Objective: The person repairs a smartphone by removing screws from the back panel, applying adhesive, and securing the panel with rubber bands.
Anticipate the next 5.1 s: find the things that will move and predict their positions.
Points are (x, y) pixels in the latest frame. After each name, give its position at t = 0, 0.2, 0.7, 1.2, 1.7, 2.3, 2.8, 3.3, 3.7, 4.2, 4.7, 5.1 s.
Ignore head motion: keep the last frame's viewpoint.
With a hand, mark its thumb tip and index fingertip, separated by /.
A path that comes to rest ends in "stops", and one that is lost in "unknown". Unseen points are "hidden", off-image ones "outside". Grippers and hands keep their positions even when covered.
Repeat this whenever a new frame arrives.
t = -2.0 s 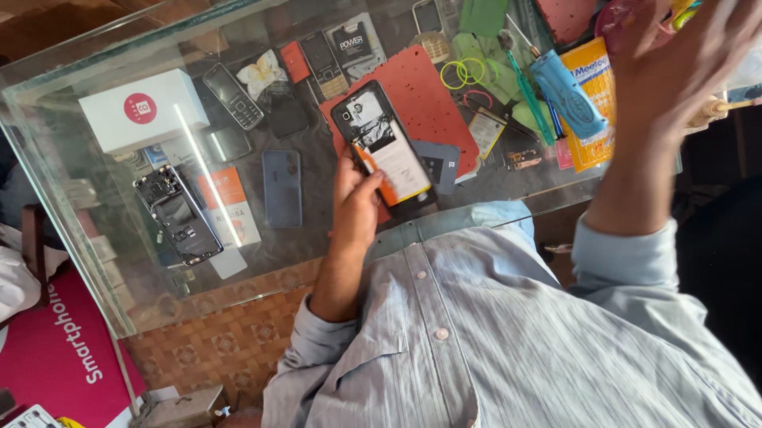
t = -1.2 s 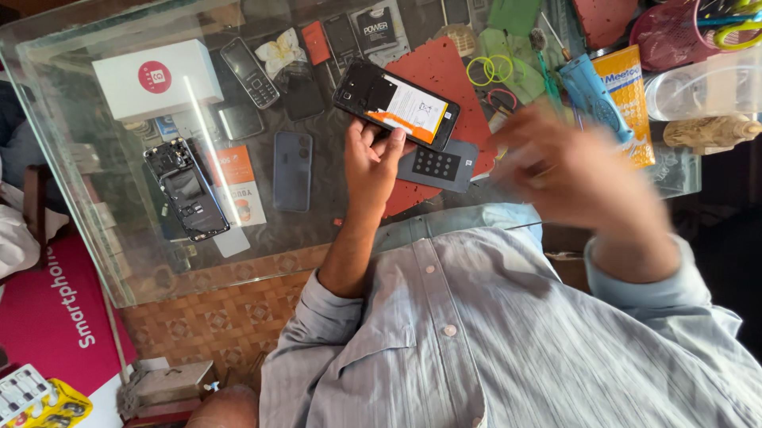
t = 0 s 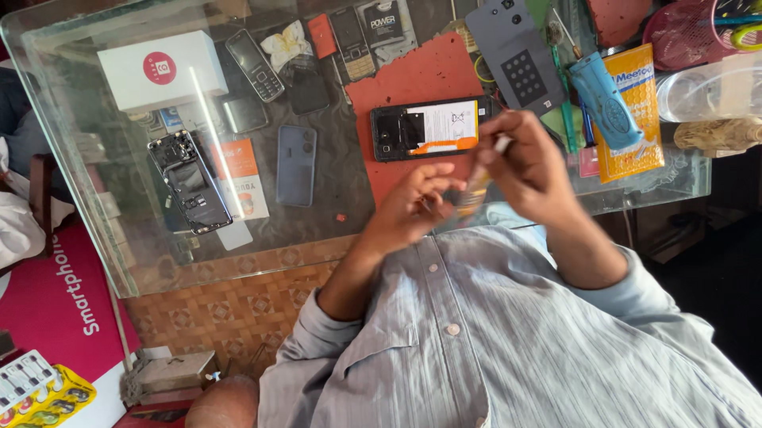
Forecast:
yellow T-7000 glue tube: (475, 188) (425, 177) (374, 161) (374, 162) (378, 165) (428, 185) (417, 203) (451, 199) (429, 193) (462, 148) (446, 137) (420, 140)
small white glue cap: (502, 144) (451, 134) (351, 114) (351, 114) (354, 118) (485, 169) hidden hidden hidden hidden hidden hidden
left hand: (450, 207)/(451, 167) (436, 187)/(437, 165) (380, 153)/(379, 148) (378, 152)/(377, 143) (382, 158)/(379, 146) (387, 187)/(401, 171) (389, 183)/(387, 216) (395, 198)/(392, 197) (384, 183)/(386, 191) (354, 152)/(345, 161) (396, 163)/(376, 168) (366, 160)/(352, 178)
right hand: (473, 145)/(475, 117) (452, 167)/(450, 125) (434, 143)/(409, 109) (413, 110)/(421, 101) (476, 79)/(498, 14) (454, 168)/(462, 172) (462, 207)/(421, 198) (458, 203)/(436, 186) (451, 202)/(417, 183) (470, 157)/(451, 141) (461, 147)/(439, 119) (444, 152)/(416, 124)

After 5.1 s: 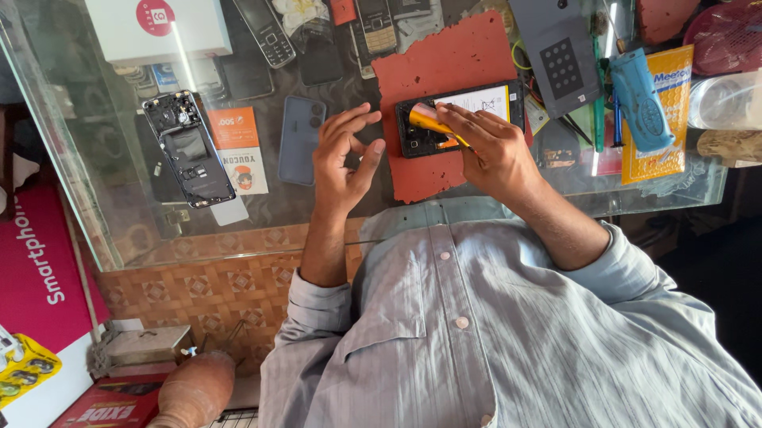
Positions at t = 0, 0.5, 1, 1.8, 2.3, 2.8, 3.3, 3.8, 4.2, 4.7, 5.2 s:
yellow T-7000 glue tube: (443, 125) (441, 126) (438, 123) (442, 150) (453, 160) (478, 158) (503, 154) (535, 146) (553, 144) (559, 134) (554, 100)
left hand: (383, 141)/(365, 159) (384, 141)/(368, 163) (399, 153)/(375, 172) (398, 150)/(372, 168) (397, 149)/(373, 168) (395, 149)/(371, 169) stops
right hand: (465, 141)/(442, 108) (469, 137)/(443, 109) (465, 132)/(439, 107) (467, 156)/(445, 136) (482, 166)/(457, 146) (505, 163)/(484, 143) (533, 167)/(512, 141) (563, 159)/(547, 136) (581, 162)/(569, 134) (584, 152)/(575, 126) (577, 128)/(569, 89)

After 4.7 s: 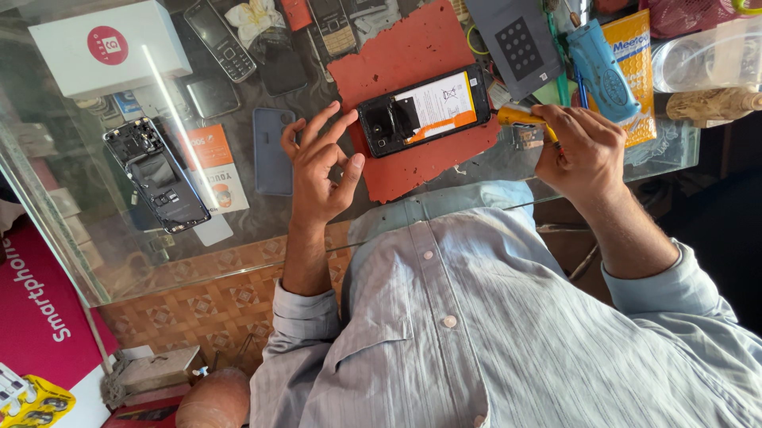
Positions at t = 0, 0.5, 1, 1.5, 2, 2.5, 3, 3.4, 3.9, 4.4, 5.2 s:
yellow T-7000 glue tube: (526, 118) (516, 84) (516, 85) (519, 105) (523, 130) (413, 114) (398, 110) (410, 103) (444, 94) (492, 83) (534, 117)
left hand: (361, 154)/(343, 178) (362, 155)/(344, 179) (363, 156)/(344, 180) (361, 154)/(344, 178) (360, 153)/(342, 176) (367, 154)/(346, 178) (365, 155)/(346, 179) (365, 156)/(344, 180) (364, 154)/(344, 178) (363, 155)/(343, 178) (366, 149)/(358, 144)
right hand: (553, 132)/(540, 108) (544, 109)/(529, 71) (543, 107)/(529, 74) (549, 124)/(533, 95) (547, 143)/(534, 119) (437, 118)/(416, 100) (427, 120)/(401, 94) (439, 108)/(416, 88) (475, 107)/(454, 81) (523, 99)/(506, 69) (545, 121)/(542, 103)

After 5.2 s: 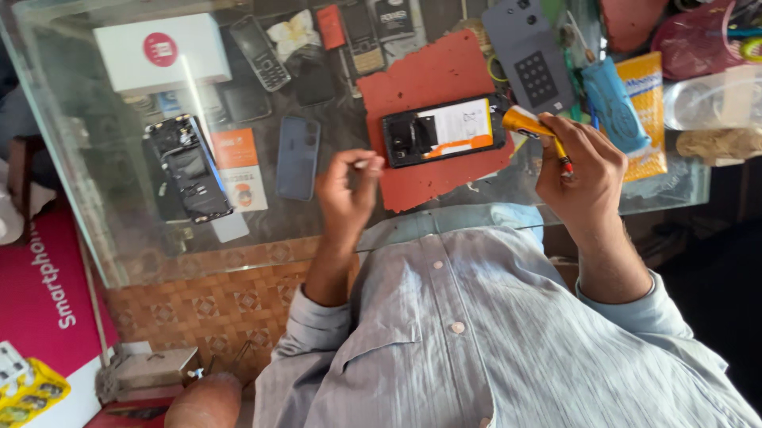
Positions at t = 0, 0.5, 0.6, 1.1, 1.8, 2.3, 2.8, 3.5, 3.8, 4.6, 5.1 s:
yellow T-7000 glue tube: (538, 133) (460, 182) (419, 184) (413, 182) (429, 207) stops
small white glue cap: (360, 164) (398, 157) (407, 156) (459, 147) (480, 192) stops
left hand: (377, 159)/(370, 154) (443, 186)/(466, 166) (424, 165)/(451, 151) (430, 178)/(444, 149) (451, 188)/(415, 202) (444, 189)/(413, 201) (440, 193)/(417, 197) stops
right hand: (550, 137)/(546, 120) (471, 186)/(466, 159) (446, 232)/(445, 181) (458, 170)/(454, 156) (482, 196)/(479, 183) stops

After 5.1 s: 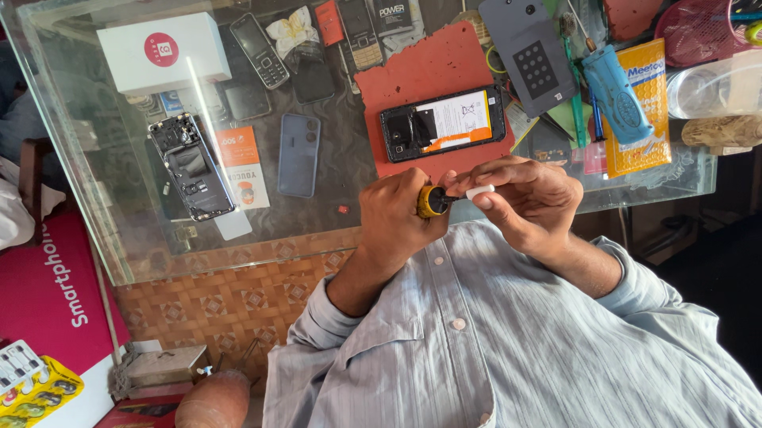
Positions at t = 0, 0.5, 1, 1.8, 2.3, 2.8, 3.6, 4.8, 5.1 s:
grey phone back panel: (527, 53) (527, 53) (527, 53) (527, 53) (527, 53) (527, 53) (447, 176) (450, 119) (438, 128)
yellow T-7000 glue tube: (431, 201) (428, 200) (431, 200) (414, 201) (400, 199) (293, 143) (281, 146) stops
small white glue cap: (480, 191) (477, 194) (468, 193) (454, 201) (448, 204) (326, 125) (318, 116) stops
left hand: (446, 192)/(423, 193) (449, 183)/(418, 195) (446, 195)/(425, 194) (434, 179)/(408, 197) (430, 164)/(404, 193) (338, 137)/(298, 122) (415, 195)/(390, 151) (348, 153)/(337, 130) (401, 177)/(361, 113)
right hand: (479, 193)/(481, 181) (473, 194)/(479, 186) (464, 197)/(466, 182) (436, 190)/(452, 201) (425, 210)/(433, 204) (517, 100)/(578, 38) (492, 199)/(496, 191) (466, 160)/(452, 120) (442, 161)/(422, 128)

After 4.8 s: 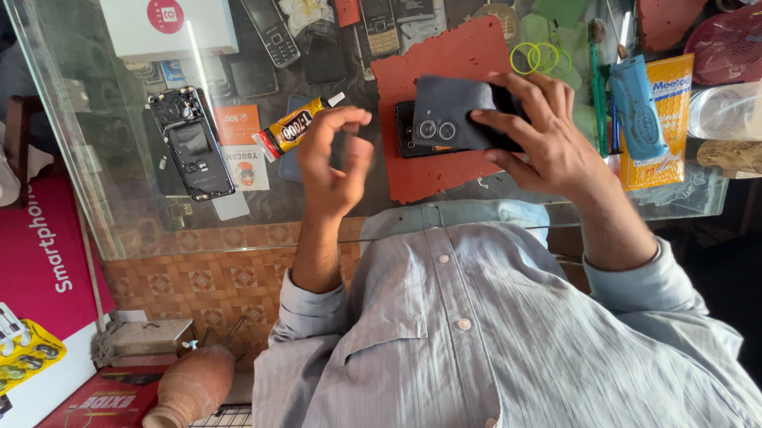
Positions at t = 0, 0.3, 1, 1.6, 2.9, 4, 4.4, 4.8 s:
black smartphone with orange-white battery: (446, 128) (446, 128) (446, 128) (458, 122) (453, 129) (428, 147) (357, 139) (432, 187)
grey phone back panel: (474, 114) (461, 122) (454, 121) (458, 121) (453, 126) hidden hidden hidden
pink rubber band: (554, 93) (554, 93) (554, 93) (554, 93) (554, 93) (494, 129) (555, 128) (534, 166)
left hand: (369, 140)/(358, 114) (415, 169)/(383, 99) (411, 160)/(378, 94) (427, 163)/(419, 120) (463, 133)/(475, 113) (422, 135)/(470, 125) (342, 131)/(396, 126) (412, 188)/(466, 163)
right hand: (486, 158)/(478, 115) (461, 157)/(445, 121) (459, 154)/(438, 124) (459, 161)/(445, 130) (535, 129)/(567, 101) (512, 127)/(510, 132) (700, 152)/(662, 148) (498, 192)/(509, 134)

